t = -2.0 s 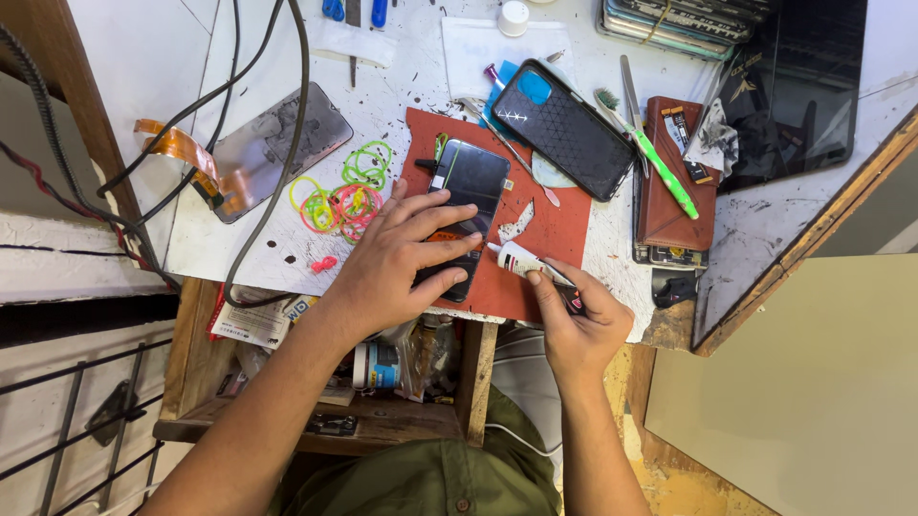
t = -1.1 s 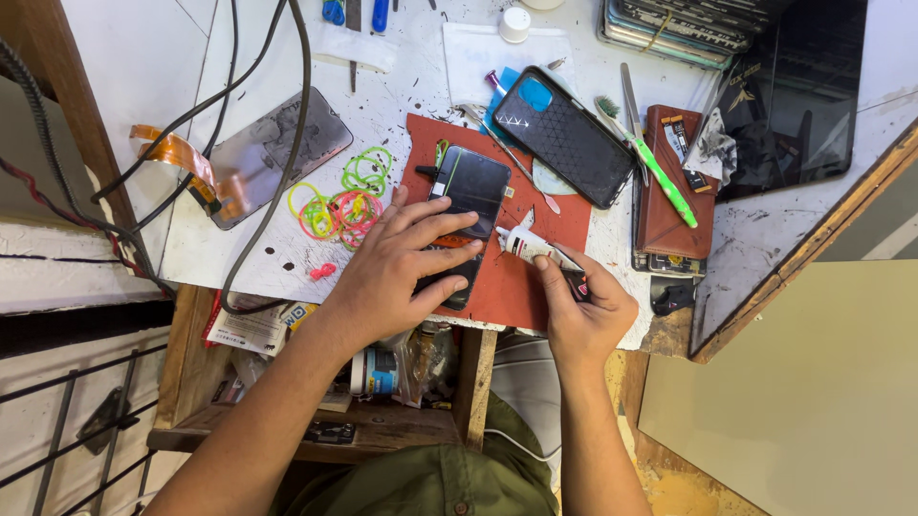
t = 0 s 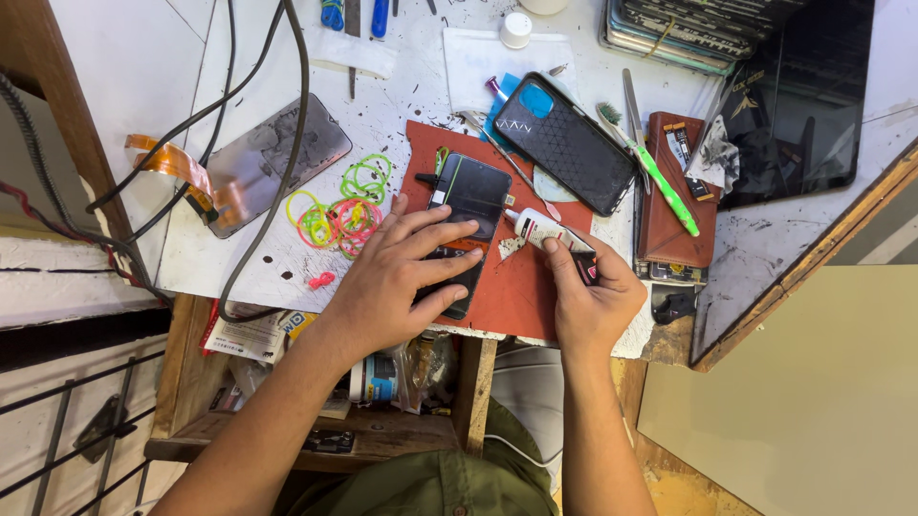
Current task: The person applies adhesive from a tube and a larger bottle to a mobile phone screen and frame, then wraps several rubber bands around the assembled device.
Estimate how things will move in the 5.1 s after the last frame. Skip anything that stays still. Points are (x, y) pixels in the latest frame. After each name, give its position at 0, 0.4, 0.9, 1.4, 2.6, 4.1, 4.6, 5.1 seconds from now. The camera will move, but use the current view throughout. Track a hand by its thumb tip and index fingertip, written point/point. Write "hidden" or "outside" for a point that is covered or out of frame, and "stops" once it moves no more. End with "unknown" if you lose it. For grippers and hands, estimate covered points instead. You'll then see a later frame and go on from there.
black smartphone: (462, 232) (469, 232) (464, 256) (456, 248) stops
white adhesive tube: (554, 238) (572, 241) (572, 251) (571, 245) (564, 225) (567, 211) (569, 203) (566, 199)
green rubber band: (453, 176) hidden hidden hidden (424, 265) (423, 264) (425, 265) (422, 272)
left hand: (462, 295)/(476, 260) (497, 243)/(481, 231) (513, 200)/(487, 184) (510, 188)/(478, 170) (494, 190)/(479, 196) (493, 189)/(478, 196) (493, 191)/(482, 196) (496, 195)/(486, 200)
right hand: (553, 242)/(567, 227) (569, 245)/(577, 239) (575, 253)/(586, 240) (572, 247)/(578, 236) (563, 225)/(570, 212) (567, 212)/(575, 201) (568, 204)/(577, 192) (566, 199)/(573, 188)

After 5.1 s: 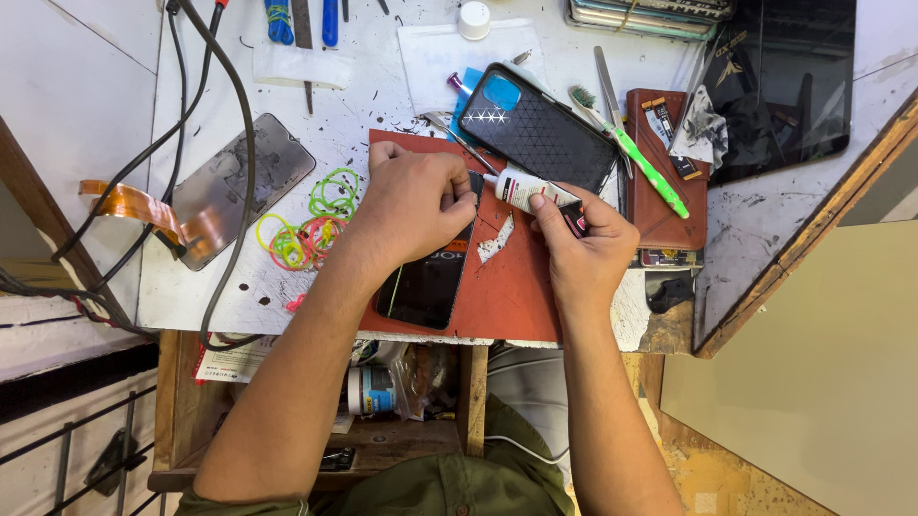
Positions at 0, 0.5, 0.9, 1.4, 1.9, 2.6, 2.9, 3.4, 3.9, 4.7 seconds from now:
black smartphone: (432, 254) (430, 254) (429, 259) (428, 279) stops
white adhesive tube: (541, 198) (538, 194) (608, 159) (630, 143) stops
large white plastic bottle: hidden hidden outside outside outside outside outside outside outside (491, 218)
small stained cloth: (701, 129) (701, 129) (701, 129) (701, 129) (701, 129) (708, 126) (692, 137) (613, 287) (611, 296) (586, 293)
green rubber band: (396, 287) (395, 290) (398, 273) (403, 248) stops
left hand: (467, 200)/(457, 206) (468, 201)/(457, 207) (471, 199)/(460, 203) (368, 170)/(377, 138) (405, 284)/(385, 267) (322, 286)/(319, 280) (336, 286)/(331, 279) (517, 135)/(490, 98) outside (537, 242)/(581, 217)
right hand: (538, 199)/(545, 187) (533, 195)/(541, 183) (619, 164)/(652, 132) (613, 205)/(642, 183) (484, 170)/(495, 165) (712, 153)/(724, 131) (714, 149)/(716, 144) (641, 252)/(643, 277) (628, 309)/(646, 288) (590, 319)/(611, 293)

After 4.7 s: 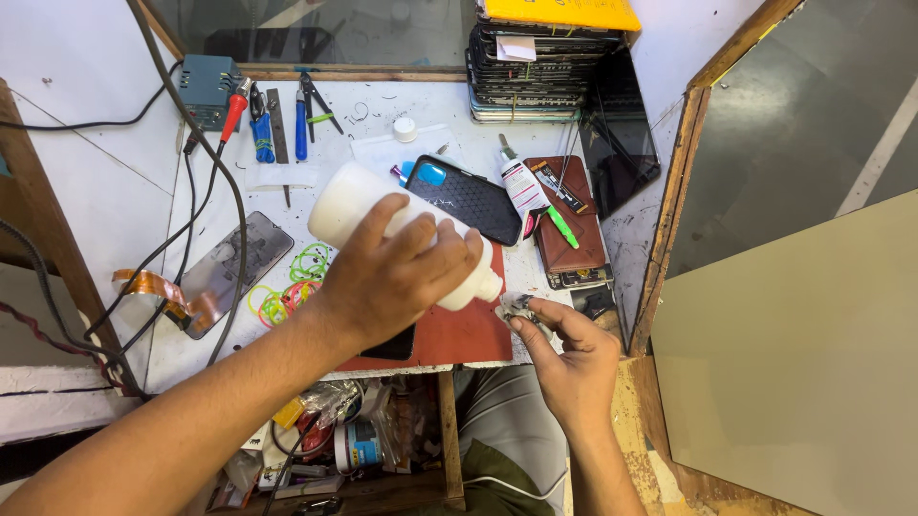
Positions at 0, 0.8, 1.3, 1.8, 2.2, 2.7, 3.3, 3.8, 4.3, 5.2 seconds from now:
black smartphone: (390, 341) (390, 341) (390, 341) (390, 341) (400, 305) (401, 309) (399, 311) (399, 318) (402, 311) (389, 299)
large white plastic bottle: (402, 236) (405, 264) (267, 168) stops
small stained cloth: (518, 310) (500, 305) (513, 304) (503, 290) (448, 236) (419, 245) (425, 264) (423, 293) (431, 319) (446, 369)
left hand: (446, 257)/(469, 235) (436, 281)/(446, 234) (320, 176)/(236, 137) (408, 250)/(366, 236) (426, 255)/(414, 256) (414, 255)/(406, 258) (415, 258)/(404, 265) (413, 256)/(407, 262) (424, 282)/(418, 258) (405, 317)/(408, 279)
right hand: (518, 323)/(530, 302) (502, 321)/(514, 297) (529, 304)/(532, 289) (514, 289)/(518, 276) (453, 237)/(454, 227) (428, 240)/(415, 232) (432, 268)/(425, 261) (429, 306)/(416, 296) (418, 335)/(419, 340) (446, 369)/(446, 353)

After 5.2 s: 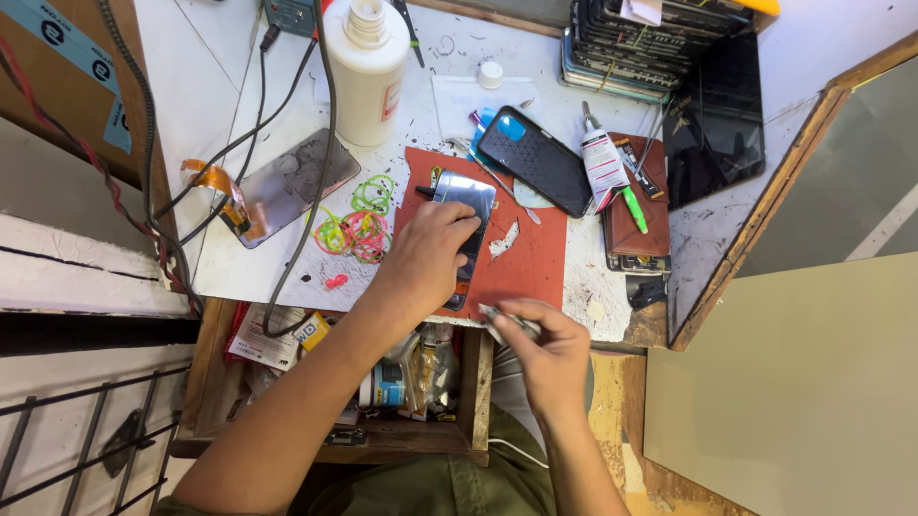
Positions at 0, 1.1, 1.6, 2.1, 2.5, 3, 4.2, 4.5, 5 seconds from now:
black smartphone: (456, 241) (459, 240) (459, 246) (456, 241) (446, 235) (449, 248) (537, 221) (541, 208) (591, 224)
small stained cloth: (502, 321) (504, 226) hidden hidden hidden (564, 146) stops
green rubber band: (431, 235) (431, 235) (431, 235) (431, 235) (431, 235) hidden (554, 241) (550, 236) (602, 253)
left hand: (462, 263)/(475, 225) (456, 265)/(473, 227) (458, 262)/(474, 224) (455, 262)/(473, 226) (362, 205)/(372, 179) (378, 204)/(374, 192) (436, 266)/(442, 263) (513, 277)/(494, 274) (457, 241)/(461, 192)
right hand: (498, 322)/(501, 306) (490, 220)/(495, 222) (460, 326)/(461, 330) (500, 177)/(502, 176) (516, 185)/(507, 149) (454, 254)/(418, 243) (541, 217)/(567, 193) (550, 201)/(563, 184) (591, 222)/(670, 188)

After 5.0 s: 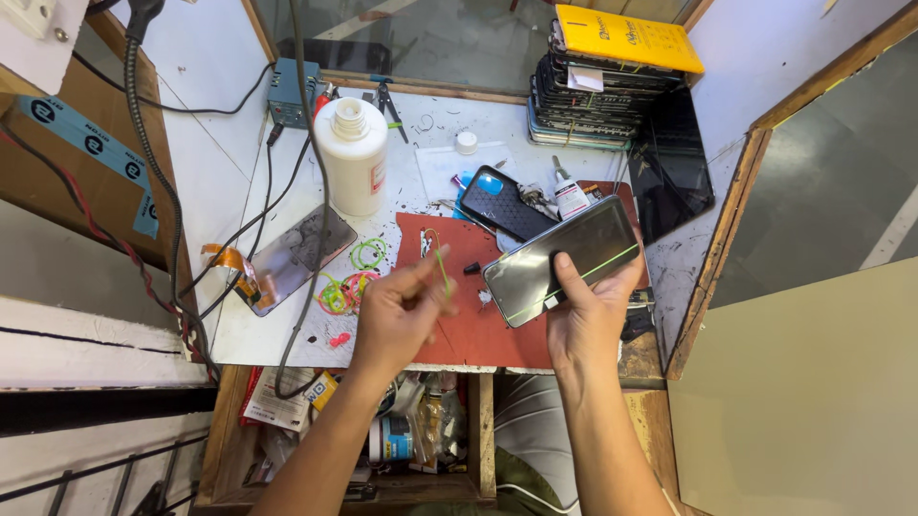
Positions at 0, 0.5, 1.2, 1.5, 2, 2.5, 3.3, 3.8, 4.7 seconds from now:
black smartphone: (562, 261) (480, 384) (489, 356) (484, 378) (476, 400) (481, 397) (533, 336) (531, 341) (533, 374)
green rubber band: (577, 285) (502, 370) (514, 349) (503, 365) (496, 388) (501, 380) (545, 355) (541, 362) (555, 380)
green rubber band: (443, 272) (457, 327) (474, 356) (465, 379) (457, 400) (462, 396) (525, 318) (521, 323) (520, 368)
left hand: (447, 288)/(448, 246) (481, 304)/(474, 238) (444, 331)/(484, 306) (443, 310)/(466, 325) (418, 298)/(441, 341) (423, 291)/(441, 335) (459, 355)/(458, 324) (453, 361)/(456, 331) (428, 266)/(427, 260)
right hand: (558, 259)/(624, 223) (472, 397)/(484, 304) (476, 370)/(509, 287) (473, 397)/(485, 311) (468, 422)/(468, 324) (472, 413)/(480, 316) (534, 328)/(591, 299) (533, 333)/(589, 304) (555, 332)/(541, 315)

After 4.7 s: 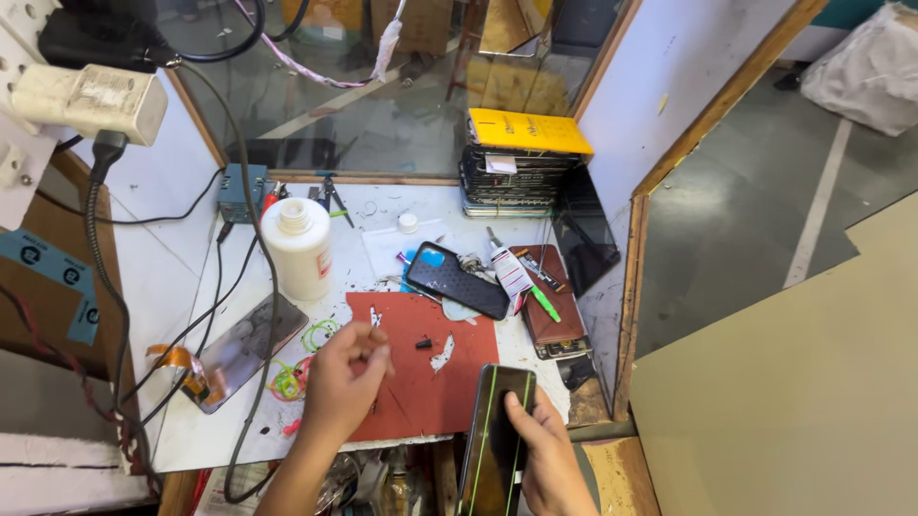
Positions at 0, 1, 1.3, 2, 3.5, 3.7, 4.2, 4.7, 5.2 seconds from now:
black smartphone: (496, 441) (442, 474) (456, 466) (485, 442) (486, 499) (479, 485) (465, 495) (470, 499) outside
green rubber band: (518, 444) hidden hidden hidden hidden (505, 478) (489, 488) hidden hidden
green rubber band: (483, 437) hidden hidden hidden outside (468, 495) (454, 506) outside outside
green rubber band: hidden (454, 464) (403, 430) (464, 466) (456, 487) (465, 434) (450, 433) (436, 472) outside
left hand: (383, 347)/(382, 341) (459, 462)/(466, 398) (409, 415)/(424, 378) (439, 489)/(462, 475) (447, 488)/(445, 471) (433, 462)/(434, 410) (409, 445)/(412, 412) (407, 449)/(414, 438) (452, 447)/(440, 487)
right hand: (511, 395)/(497, 380) (454, 503)/(440, 466) (465, 482)/(456, 471) (478, 419)/(469, 421) (462, 507)/(475, 486) (470, 437)/(457, 432) (455, 439)/(441, 441) (442, 484)/(433, 476) outside

